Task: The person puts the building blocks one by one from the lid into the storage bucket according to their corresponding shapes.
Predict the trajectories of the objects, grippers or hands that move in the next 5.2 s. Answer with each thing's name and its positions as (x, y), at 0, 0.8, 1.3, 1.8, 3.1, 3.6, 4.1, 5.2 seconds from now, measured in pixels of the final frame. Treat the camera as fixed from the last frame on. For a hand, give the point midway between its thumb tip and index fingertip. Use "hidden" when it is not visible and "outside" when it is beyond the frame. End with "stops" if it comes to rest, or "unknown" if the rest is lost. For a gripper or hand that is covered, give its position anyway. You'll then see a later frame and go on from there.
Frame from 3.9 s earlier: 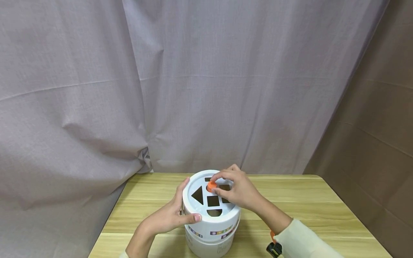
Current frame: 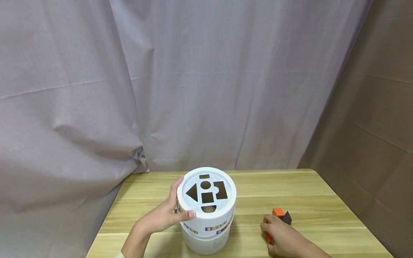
orange triangular block: (268, 236) (266, 234) (260, 224) (255, 207) (218, 188) (205, 187) (196, 188) (192, 191)
right hand: (275, 241) (269, 232) (266, 222) (263, 206) (228, 187) (214, 187) (206, 188) (203, 191)

